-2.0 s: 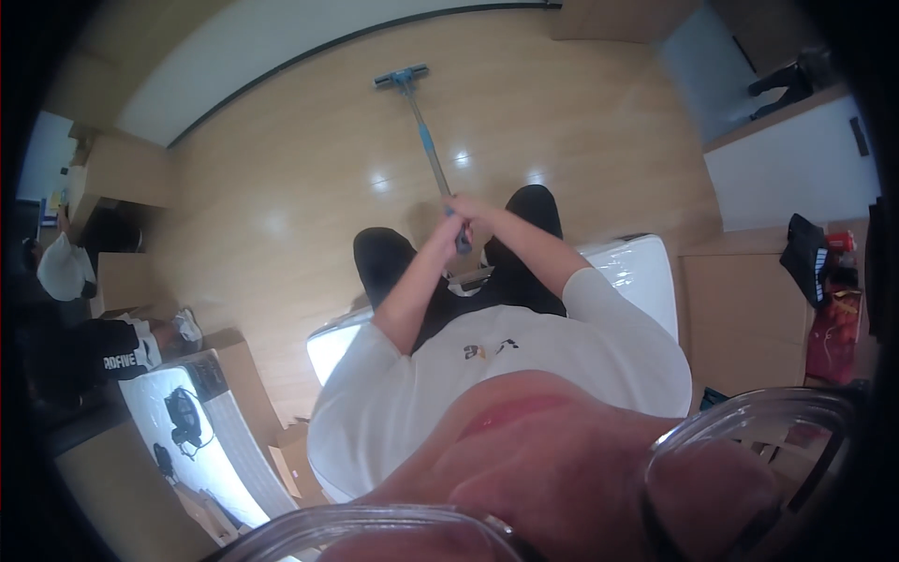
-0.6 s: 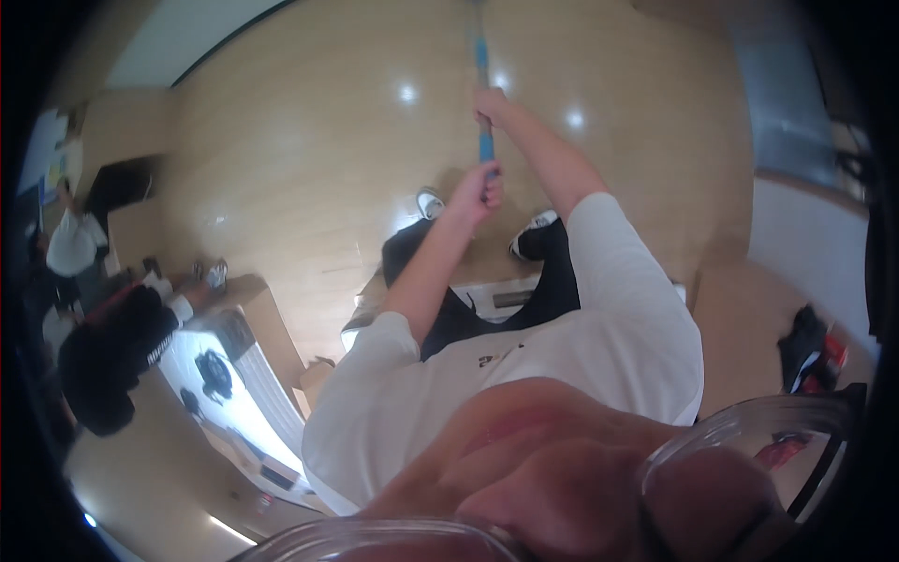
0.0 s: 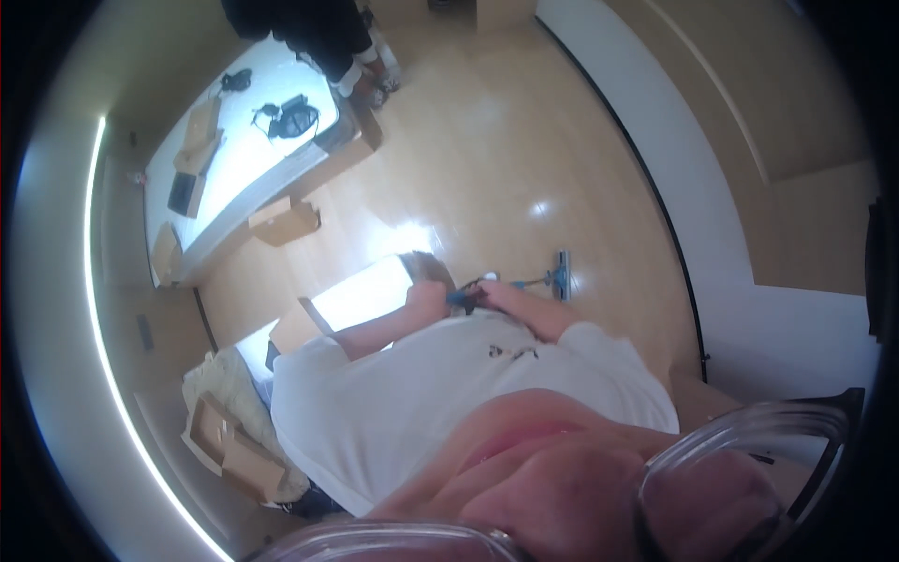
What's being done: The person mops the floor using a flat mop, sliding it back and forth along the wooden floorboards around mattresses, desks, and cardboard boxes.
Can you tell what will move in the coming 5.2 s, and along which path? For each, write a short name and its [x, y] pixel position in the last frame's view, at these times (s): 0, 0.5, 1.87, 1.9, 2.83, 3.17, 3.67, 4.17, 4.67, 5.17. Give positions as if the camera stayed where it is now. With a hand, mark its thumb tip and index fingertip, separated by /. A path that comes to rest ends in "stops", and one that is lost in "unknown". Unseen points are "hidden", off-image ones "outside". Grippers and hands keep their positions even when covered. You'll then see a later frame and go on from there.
flat mop with blue and silver handle: [514, 285] [516, 220] [501, 115] [493, 111] [561, 168] [564, 178] [317, 167] [262, 169] [338, 123] [337, 115]
left hand: [454, 300]/[445, 298] [508, 207]/[496, 198] [470, 78]/[465, 80] [458, 73]/[454, 75] [528, 160]/[521, 161] [541, 155]/[537, 156] [267, 181]/[262, 186] [215, 176]/[215, 184] [295, 123]/[293, 130] [305, 131]/[303, 134]
right hand: [480, 284]/[476, 288] [514, 236]/[513, 237] [482, 139]/[484, 141] [471, 130]/[473, 133] [546, 176]/[543, 183] [554, 189]/[547, 191] [321, 186]/[324, 189] [277, 179]/[275, 182] [348, 145]/[347, 149] [341, 143]/[341, 145]

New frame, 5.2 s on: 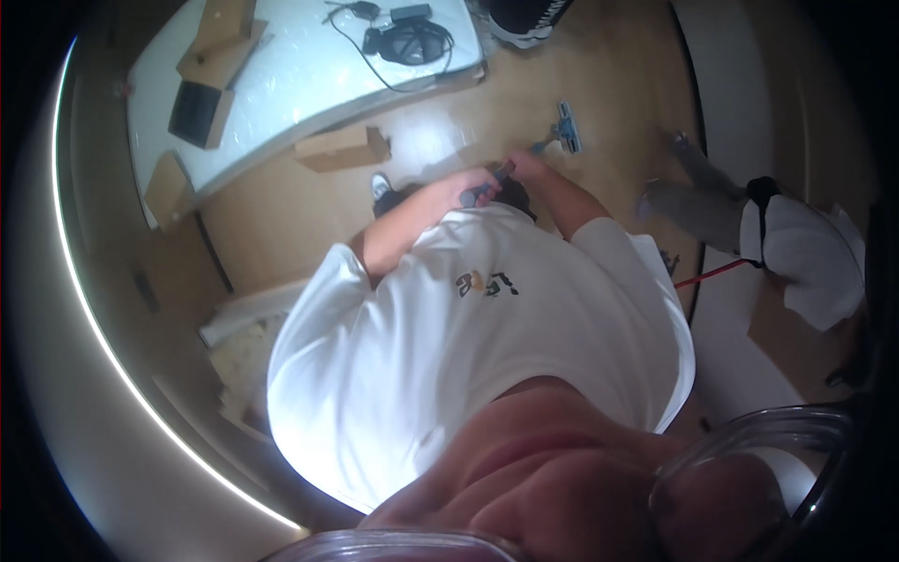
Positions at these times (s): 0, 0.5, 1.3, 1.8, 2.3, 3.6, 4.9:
flat mop with blue and silver handle: [532, 152] [398, 131] [510, 97] [474, 75] [308, 121] [370, 134] [366, 175]
left hand: [499, 189]/[494, 190] [326, 186]/[335, 188] [461, 125]/[461, 124] [403, 97]/[396, 96] [216, 168]/[216, 171] [271, 163]/[263, 164] [279, 225]/[276, 225]
right hand: [507, 167]/[505, 167] [372, 170]/[369, 169] [466, 118]/[462, 121] [441, 91]/[437, 95] [264, 152]/[268, 152] [299, 154]/[307, 155] [321, 199]/[323, 196]

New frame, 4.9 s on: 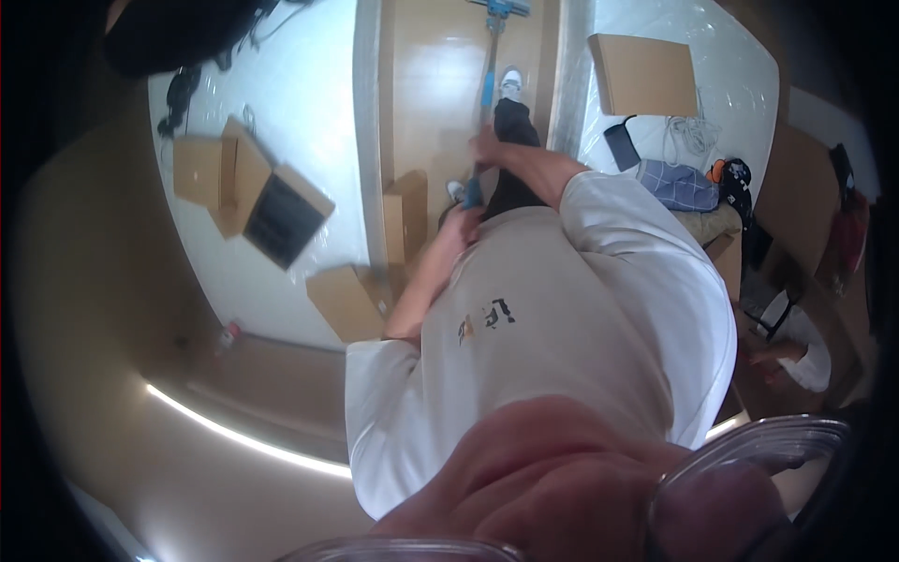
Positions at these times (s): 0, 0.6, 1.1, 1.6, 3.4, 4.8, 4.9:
flat mop with blue and silver handle: [487, 91] [433, 162] outside [397, 211] [462, 49] [462, 131] [469, 133]
left hand: [480, 213]/[477, 217] [441, 286]/[431, 291] [466, 81]/[462, 90] [397, 336]/[389, 340] [451, 158]/[443, 168] [444, 204]/[439, 205] [453, 198]/[446, 200]
right hand: [477, 163]/[475, 159] [424, 224]/[428, 224] [444, 70]/[445, 67] [400, 290]/[397, 290] [447, 117]/[454, 115] [462, 211]/[460, 220] [472, 216]/[469, 224]

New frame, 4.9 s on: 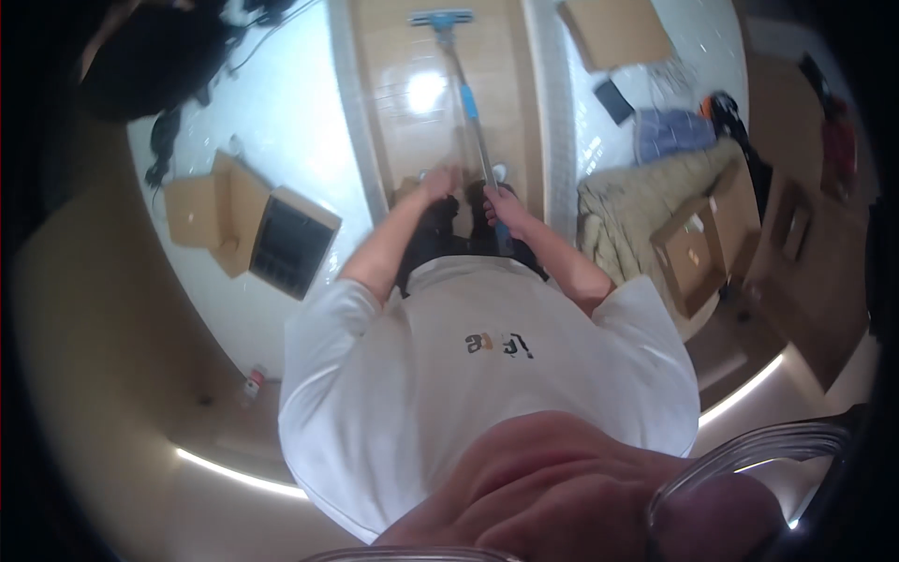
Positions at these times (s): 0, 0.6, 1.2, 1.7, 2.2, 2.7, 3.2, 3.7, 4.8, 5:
flat mop with blue and silver handle: [469, 104] [517, 203] [508, 3] [526, 194] [531, 197] outside [465, 71] [455, 278] [437, 119] [434, 221]
left hand: [463, 174]/[456, 179] [522, 228]/[515, 237] [505, 18]/[503, 35] [534, 209]/[525, 217] [539, 229]/[537, 234] [508, 52]/[526, 67] [471, 177]/[485, 194] [466, 395]/[460, 405] [473, 227]/[475, 236] [464, 339]/[464, 346]
right hand: [487, 188]/[485, 198] [538, 332]/[548, 319] [522, 87]/[531, 85] [541, 323]/[543, 315] [566, 318]/[572, 310] [504, 56]/[502, 68] [459, 158]/[464, 159] [469, 360]/[465, 349] [456, 173]/[452, 172] [458, 295]/[455, 288]

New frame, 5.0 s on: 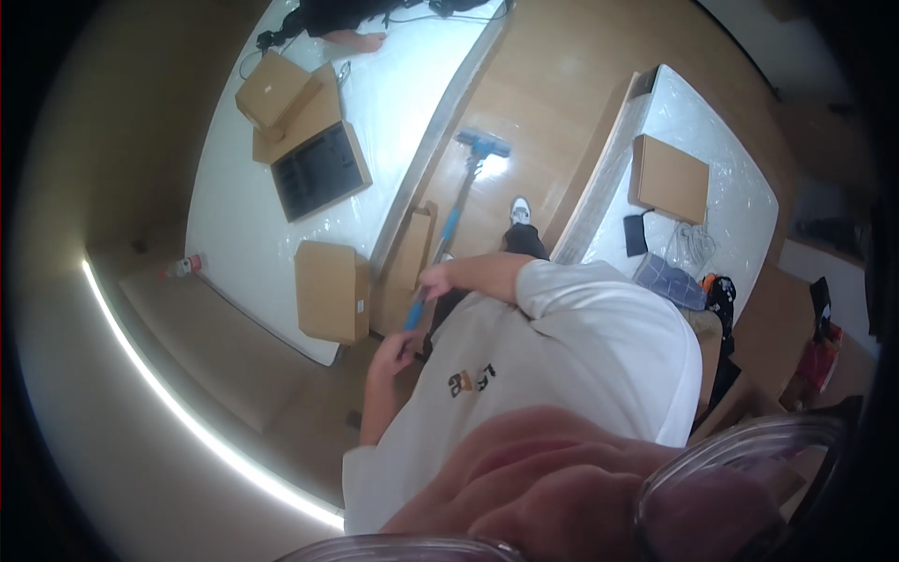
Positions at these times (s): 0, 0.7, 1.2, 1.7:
flat mop with blue and silver handle: [451, 225] [431, 225] [508, 95] [430, 233]
left hand: [414, 333]/[410, 339] [393, 327]/[386, 332] [513, 162]/[509, 167] [377, 328]/[371, 336]
right hand: [428, 301]/[428, 295] [413, 301]/[413, 295] [501, 127]/[498, 137] [404, 285]/[406, 283]

